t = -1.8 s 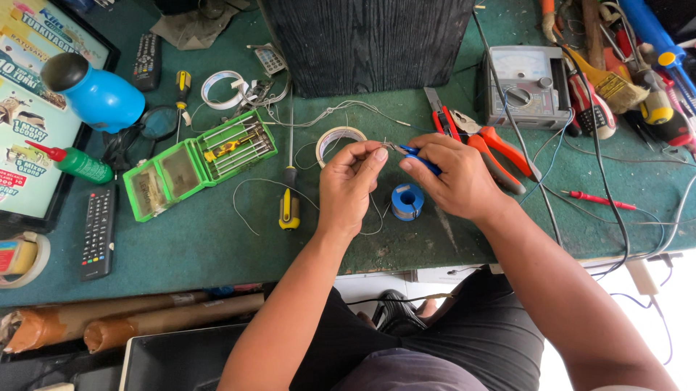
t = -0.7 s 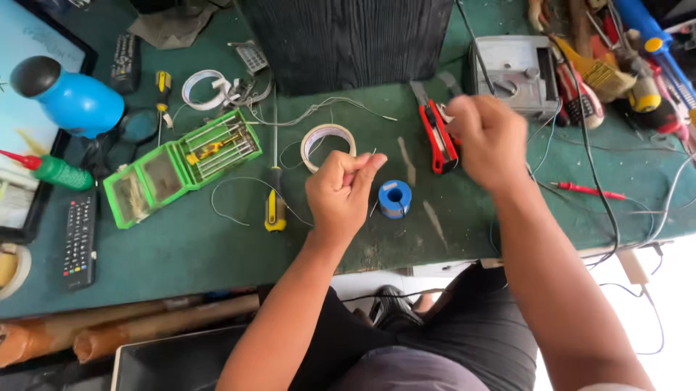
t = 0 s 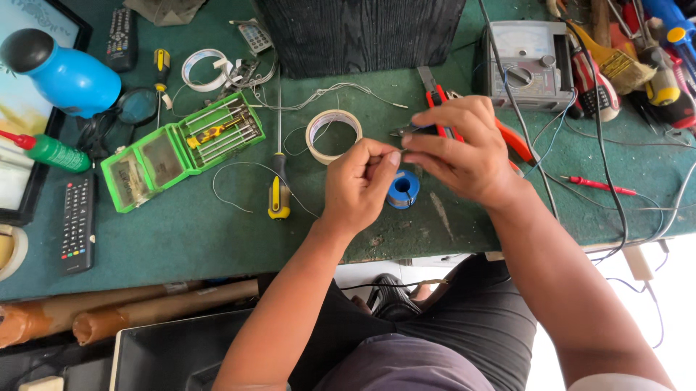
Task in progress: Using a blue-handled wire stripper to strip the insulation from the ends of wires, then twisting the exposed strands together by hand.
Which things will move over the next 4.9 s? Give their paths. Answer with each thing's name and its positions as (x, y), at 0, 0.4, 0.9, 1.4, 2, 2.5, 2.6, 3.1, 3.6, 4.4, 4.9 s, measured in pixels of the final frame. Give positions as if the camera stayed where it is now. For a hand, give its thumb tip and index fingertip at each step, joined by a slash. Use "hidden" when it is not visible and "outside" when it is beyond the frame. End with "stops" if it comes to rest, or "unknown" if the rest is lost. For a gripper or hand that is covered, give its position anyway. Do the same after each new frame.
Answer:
long thin grey wire: (264, 169) (254, 165) (244, 181) (220, 190) (251, 185) (255, 180) (254, 178) (256, 173) stops
short thin grey wire: hidden hidden hidden hidden (382, 130) (415, 159) (397, 157) (403, 157) (404, 159) (405, 162) (408, 157)
left hand: (394, 156)/(398, 156) (396, 153)/(401, 153) (343, 101)/(336, 100) (361, 61)/(344, 42) (362, 67)/(349, 44) (383, 91)/(381, 81) (383, 91)/(379, 78) (386, 88)/(388, 79) (388, 91)/(390, 84) (387, 87)/(386, 91) (386, 88)/(385, 96)
right hand: (406, 155)/(406, 143) (410, 152)/(413, 148) (446, 109)/(447, 109) (450, 96)/(455, 97) (395, 93)/(399, 77) (408, 94)/(409, 86) (403, 100)/(406, 89) (403, 97)/(406, 87) (402, 100)/(407, 86) (398, 110)/(403, 94) (397, 111)/(401, 98)

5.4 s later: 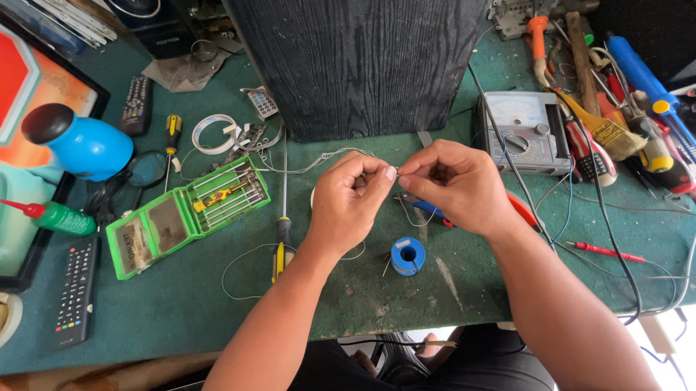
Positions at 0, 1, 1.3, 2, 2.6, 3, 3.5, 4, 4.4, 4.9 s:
short thin grey wire: (414, 224) (411, 210) (401, 206) (406, 199) (406, 194) (403, 200) (404, 203) (407, 200) (408, 196) (406, 195)
left hand: (391, 168)/(390, 174) (398, 177)/(399, 179) (393, 180)/(395, 174) (395, 190)/(400, 181) (398, 190)/(401, 181) (396, 173)/(398, 175) (391, 168)/(396, 172) (399, 175)/(402, 179) (401, 176)/(401, 181) (394, 177)/(397, 165)
right hand: (400, 183)/(404, 171) (408, 185)/(413, 181) (407, 194)/(408, 185) (411, 191)/(410, 184) (410, 196)/(410, 186) (407, 183)/(411, 172) (412, 186)/(412, 179) (411, 182)/(414, 178) (421, 179)/(412, 186) (410, 176)/(415, 178)

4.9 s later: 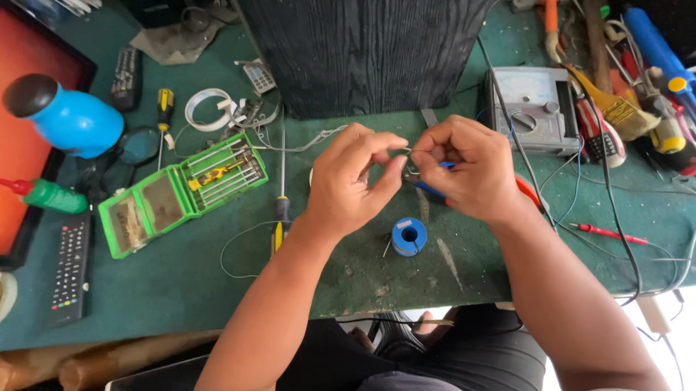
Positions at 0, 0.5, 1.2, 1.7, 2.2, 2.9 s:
short thin grey wire: (411, 174) (410, 177) (415, 183) (421, 193) (421, 173) (414, 176)
left hand: (401, 154)/(405, 142) (400, 157)/(401, 157) (397, 159)/(398, 155) (397, 162)/(395, 158) (405, 158)/(403, 145) (398, 156)/(397, 152)

